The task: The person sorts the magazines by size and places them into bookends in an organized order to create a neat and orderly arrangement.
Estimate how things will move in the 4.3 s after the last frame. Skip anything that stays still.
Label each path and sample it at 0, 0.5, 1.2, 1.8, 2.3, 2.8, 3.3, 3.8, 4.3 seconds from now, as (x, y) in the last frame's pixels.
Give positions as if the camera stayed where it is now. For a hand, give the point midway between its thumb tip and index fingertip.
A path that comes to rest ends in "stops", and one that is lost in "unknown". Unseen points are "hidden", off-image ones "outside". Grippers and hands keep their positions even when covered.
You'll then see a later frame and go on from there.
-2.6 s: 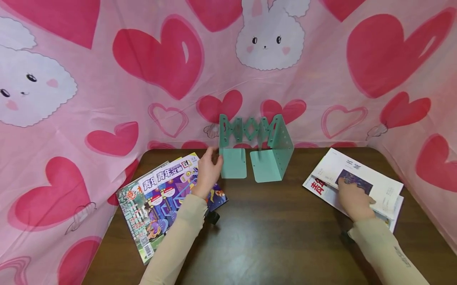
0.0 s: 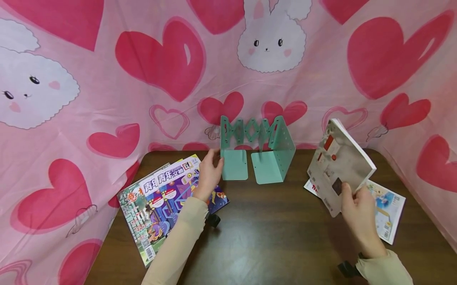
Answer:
white book with a dark square picture: (339, 166) (329, 168) (314, 175) (297, 163) (291, 153) (281, 147) (277, 143) (272, 141) (271, 141)
right hand: (348, 183) (337, 185) (323, 193) (305, 177) (297, 164) (286, 157) (280, 155) (274, 153) (272, 153)

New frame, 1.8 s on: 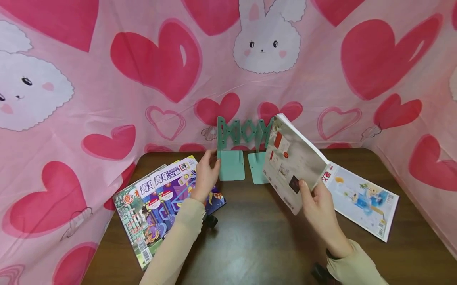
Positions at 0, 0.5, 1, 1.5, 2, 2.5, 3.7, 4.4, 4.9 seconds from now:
white book with a dark square picture: (293, 163) (287, 153) (277, 147) (274, 143) (268, 141) (268, 141) (267, 146) stops
right hand: (301, 177) (293, 163) (282, 157) (276, 155) (270, 153) (269, 153) (283, 171) (313, 190) (330, 197)

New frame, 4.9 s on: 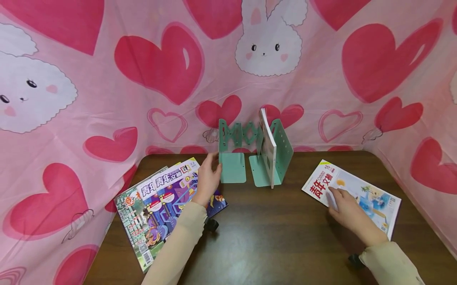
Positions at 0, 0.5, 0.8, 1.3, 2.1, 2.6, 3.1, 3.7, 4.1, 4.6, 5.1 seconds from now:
pale magazine with red title and dark back cover: (354, 198) (354, 198) (354, 198) (355, 196) (357, 196) (354, 171) (350, 172) (334, 173) (321, 179) (301, 181) (284, 177)
right hand: (331, 199) (340, 208) (341, 210) (340, 204) (348, 196) (364, 191) (358, 192) (340, 197) (326, 204) (309, 211) (292, 206)

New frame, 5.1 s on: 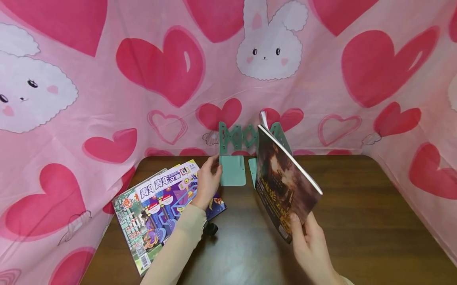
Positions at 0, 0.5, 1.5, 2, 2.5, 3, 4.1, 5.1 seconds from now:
pale magazine with red title and dark back cover: (284, 180) (276, 178) (259, 153) (255, 147) (250, 141) (248, 144) (245, 146) (244, 151)
right hand: (292, 209) (283, 201) (264, 174) (257, 165) (254, 156) (252, 158) (248, 160) (250, 170)

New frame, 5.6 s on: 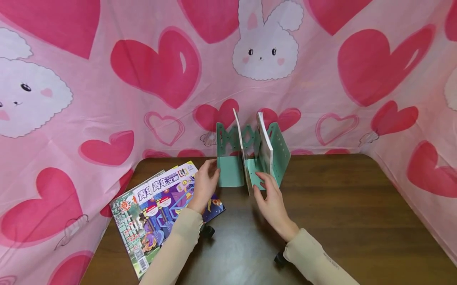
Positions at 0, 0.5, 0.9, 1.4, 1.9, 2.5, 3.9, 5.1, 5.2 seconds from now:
left hand: (218, 165) (218, 178) (221, 191) (220, 201) (222, 206) (225, 207) (165, 202) (160, 208) (160, 207)
right hand: (256, 181) (272, 191) (282, 197) (289, 201) (295, 172) (288, 147) (286, 153) stops

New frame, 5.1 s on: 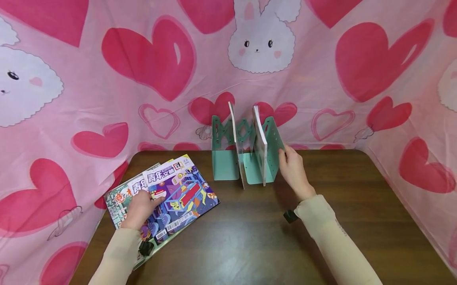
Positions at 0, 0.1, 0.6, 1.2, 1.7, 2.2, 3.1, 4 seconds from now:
purple illustrated magazine: (181, 195) (181, 195) (182, 193) (180, 194) (181, 194) (178, 192) (169, 176) (192, 180)
left hand: (155, 201) (155, 200) (156, 198) (160, 193) (159, 189) (158, 189) (158, 188) (185, 206)

